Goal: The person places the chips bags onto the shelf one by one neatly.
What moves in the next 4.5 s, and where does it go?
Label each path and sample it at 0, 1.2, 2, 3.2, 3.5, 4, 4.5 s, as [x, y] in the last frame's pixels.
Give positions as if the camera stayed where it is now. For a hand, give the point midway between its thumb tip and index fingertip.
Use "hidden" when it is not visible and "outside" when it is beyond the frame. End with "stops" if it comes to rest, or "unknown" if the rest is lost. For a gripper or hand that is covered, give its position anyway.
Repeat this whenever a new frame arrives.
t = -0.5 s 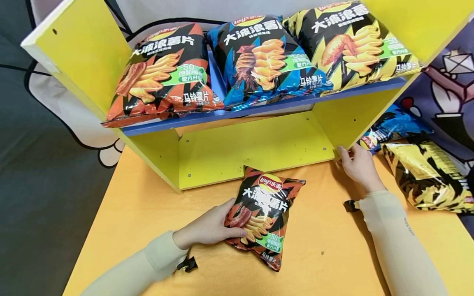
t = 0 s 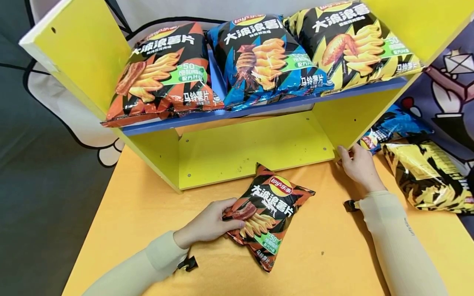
red and black chips bag: [267, 214] [224, 165] [210, 156] [210, 152] stops
left hand: [247, 218] [210, 180] [197, 169] [195, 164] stops

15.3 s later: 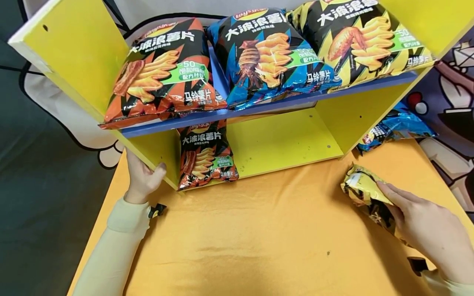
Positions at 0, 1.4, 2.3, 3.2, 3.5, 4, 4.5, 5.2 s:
yellow and black chips bag: [378, 201] [331, 179] [302, 182] [303, 187] [304, 188] [306, 190] [304, 200] [302, 210]
right hand: [385, 188] [352, 186] [314, 188] [326, 184] [329, 177] [337, 176] [342, 183] [334, 194]

